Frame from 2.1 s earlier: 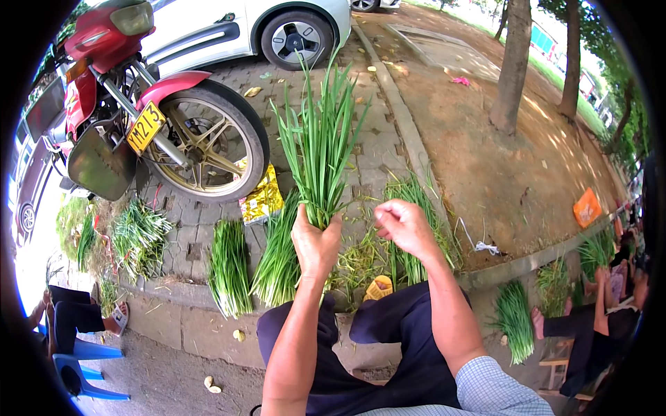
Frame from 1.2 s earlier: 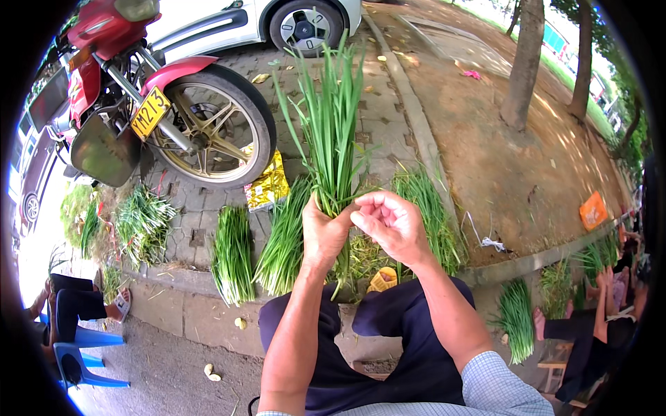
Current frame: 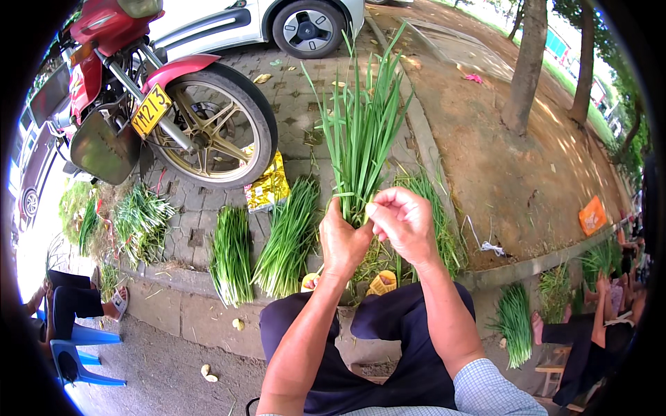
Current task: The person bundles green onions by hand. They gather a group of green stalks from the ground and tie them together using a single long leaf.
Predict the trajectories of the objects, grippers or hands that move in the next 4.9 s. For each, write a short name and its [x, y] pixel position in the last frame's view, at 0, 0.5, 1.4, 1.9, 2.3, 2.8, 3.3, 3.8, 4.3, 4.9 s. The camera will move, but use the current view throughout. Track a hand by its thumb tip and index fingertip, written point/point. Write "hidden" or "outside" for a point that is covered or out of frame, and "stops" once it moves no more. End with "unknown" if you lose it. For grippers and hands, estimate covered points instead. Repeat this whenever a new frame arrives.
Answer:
bunch of green onions: [357, 161] [335, 162] [363, 167] [341, 166] [328, 164] [331, 176] [327, 181] [324, 182] [320, 181] [310, 180]
left hand: [371, 213]/[353, 202] [361, 207]/[351, 199] [372, 227]/[367, 209] [358, 216]/[351, 203] [349, 209]/[339, 201] [355, 212]/[344, 200] [347, 208]/[347, 203] [348, 207]/[345, 202] [346, 203]/[345, 205] [338, 200]/[329, 198]
right hand: [371, 207]/[373, 207] [387, 218]/[384, 213] [389, 180]/[393, 168] [410, 197]/[408, 194] [380, 248]/[377, 239] [360, 267]/[366, 258] [352, 275]/[364, 271] [357, 271]/[368, 269] [368, 234]/[373, 242] [423, 185]/[417, 199]

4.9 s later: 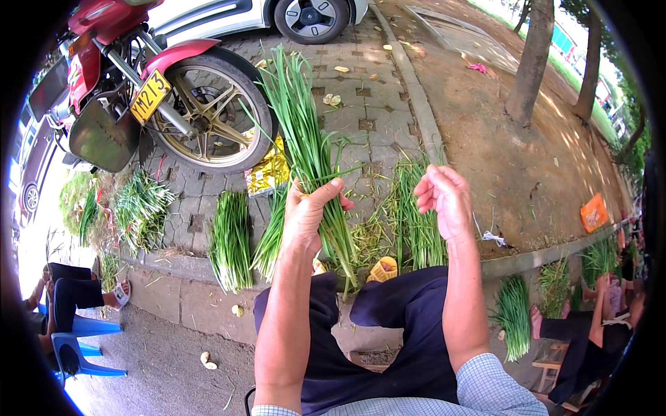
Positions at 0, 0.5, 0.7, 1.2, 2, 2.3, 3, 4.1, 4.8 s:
bunch of green onions: [311, 161] [313, 161] [317, 165] [315, 165] [321, 165] [323, 170] [301, 176] [294, 177] [287, 180]
single green onion stalk: hidden hidden hidden hidden hidden hidden hidden [350, 203] [401, 179]
left hand: [340, 181]/[331, 180] [341, 183]/[334, 181] [344, 184]/[336, 179] [343, 183]/[335, 182] [352, 183]/[345, 182] [351, 182]/[345, 181] [315, 168]/[317, 168] [302, 169]/[309, 168] [303, 171]/[302, 168]
right hand: [428, 169]/[421, 183] [370, 231]/[368, 209] [345, 242]/[339, 221] [386, 209]/[382, 208] [338, 250]/[337, 209] [350, 238]/[342, 238] [368, 264]/[350, 220] [390, 233]/[387, 237] [495, 188]/[489, 192]

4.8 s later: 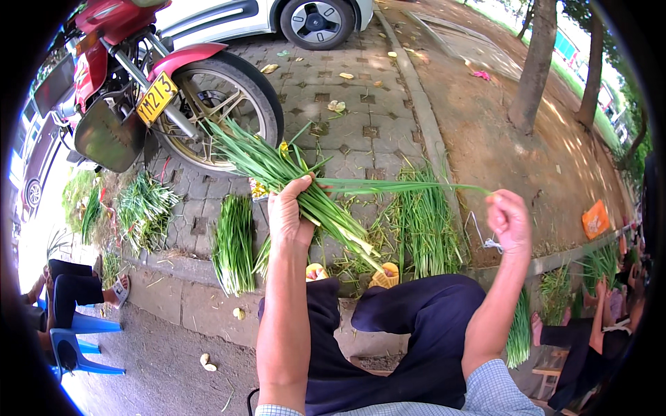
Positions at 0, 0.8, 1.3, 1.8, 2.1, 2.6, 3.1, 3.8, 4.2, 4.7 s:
bunch of green onions: [292, 185] [338, 189] [346, 186] [334, 187] [328, 177] [326, 176] [331, 173] [339, 190] [337, 190] [332, 191]
single green onion stalk: [404, 186] [447, 88] [348, 168] hidden hidden hidden hidden hidden hidden hidden
left hand: [308, 177]/[308, 174] [356, 191]/[357, 190] [360, 193]/[366, 180] [348, 176]/[352, 176] [355, 178]/[356, 177] [357, 178]/[356, 177] [368, 185]/[362, 186] [363, 182]/[358, 185] [357, 179]/[352, 182] [342, 172]/[342, 171]
right hand: [496, 196]/[490, 200] [469, 113]/[462, 114] [384, 211]/[382, 209] [419, 230]/[403, 229] [401, 242]/[377, 255] [408, 242]/[407, 236] [365, 242]/[371, 236] [385, 290]/[395, 290] [413, 265]/[418, 267] [403, 281]/[389, 285]

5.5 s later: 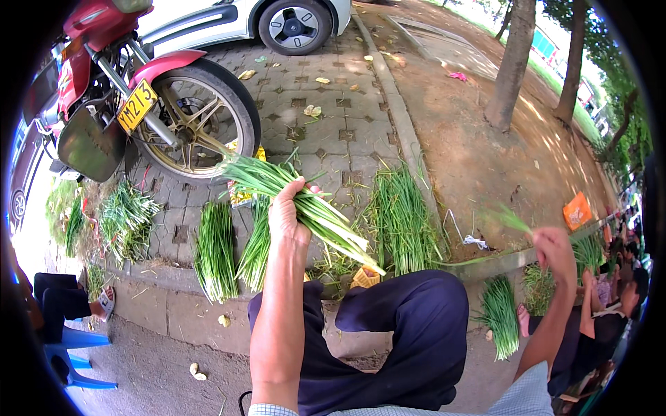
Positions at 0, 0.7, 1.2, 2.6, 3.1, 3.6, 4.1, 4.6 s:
bunch of green onions: [297, 200] [335, 197] [328, 192] [311, 168] [325, 174] [331, 189] [344, 204] [354, 216]
single green onion stalk: [510, 219] [328, 154] [338, 182] hidden hidden hidden hidden hidden
left hand: [301, 179]/[300, 181] [346, 187]/[353, 181] [341, 188]/[352, 174] [356, 189]/[346, 182] [364, 194]/[356, 189] [358, 188]/[354, 192] [360, 196]/[360, 202] [351, 186]/[353, 195]
right hand: [535, 236]/[529, 244] [357, 172]/[355, 162] [371, 214]/[369, 208] [382, 231]/[360, 234] [352, 266]/[373, 218] [361, 267]/[370, 251] [365, 273]/[368, 264] [383, 291]/[387, 286]

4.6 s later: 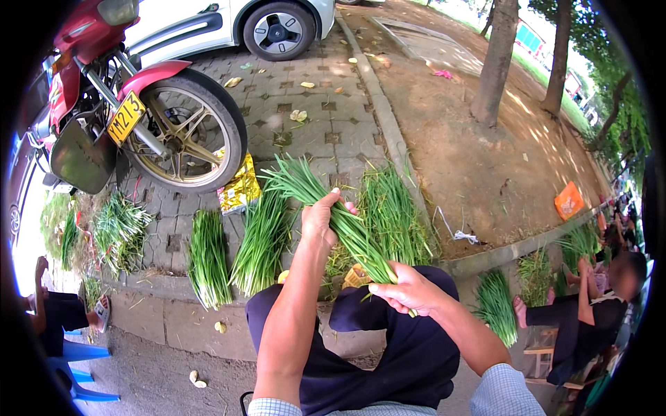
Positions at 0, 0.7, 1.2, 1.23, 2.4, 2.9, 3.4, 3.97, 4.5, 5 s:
bunch of green onions: [338, 216] [394, 244] [448, 182] [448, 181] [344, 178] [326, 170] [341, 172] [322, 175] [321, 180] [328, 189]
left hand: [334, 187]/[337, 196] [307, 189]/[314, 193] [322, 216]/[318, 216] [331, 224]/[322, 222] [383, 235]/[381, 216] [375, 227]/[368, 212] [373, 224]/[369, 214] [355, 226]/[351, 231] [348, 228]/[346, 232] [359, 247]/[355, 236]
right hand: [370, 288]/[374, 283] [435, 317]/[432, 302] [474, 277]/[470, 259] [471, 272]/[465, 252] [346, 255]/[346, 248] [380, 234]/[344, 244] [385, 223]/[370, 224] [340, 191]/[343, 189] [341, 204]/[347, 196] [350, 202]/[348, 202]

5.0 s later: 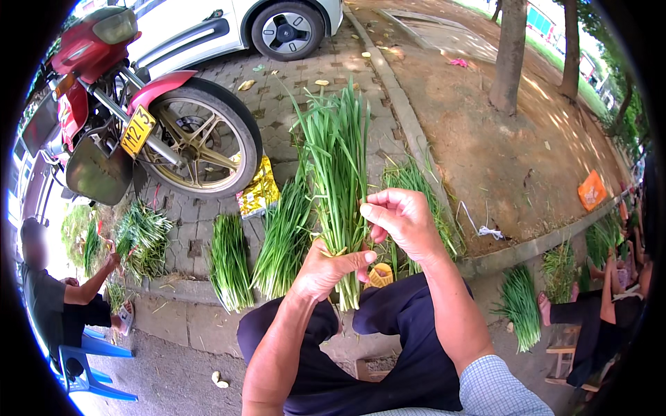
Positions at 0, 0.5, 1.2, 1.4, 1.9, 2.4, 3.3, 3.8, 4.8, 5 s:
bunch of green onions: [340, 194] [335, 194] [331, 191] [330, 189] [332, 191] [331, 193] [330, 180] [331, 184] [308, 180] [307, 181]
left hand: [375, 255]/[371, 243] [373, 253]/[364, 220] [373, 250]/[365, 228] [369, 250]/[366, 233] [372, 255]/[364, 226] [372, 254]/[363, 242] [368, 243]/[347, 218] [369, 242]/[348, 215] [356, 237]/[341, 223] [355, 235]/[338, 219]
right hand: [364, 208]/[362, 206] [376, 200]/[371, 203] [374, 217]/[368, 199] [366, 234]/[360, 211] [374, 230]/[372, 226] [411, 214]/[407, 212] [344, 253]/[357, 244] [368, 235]/[371, 236] [371, 244]/[372, 240] [362, 234]/[363, 229]

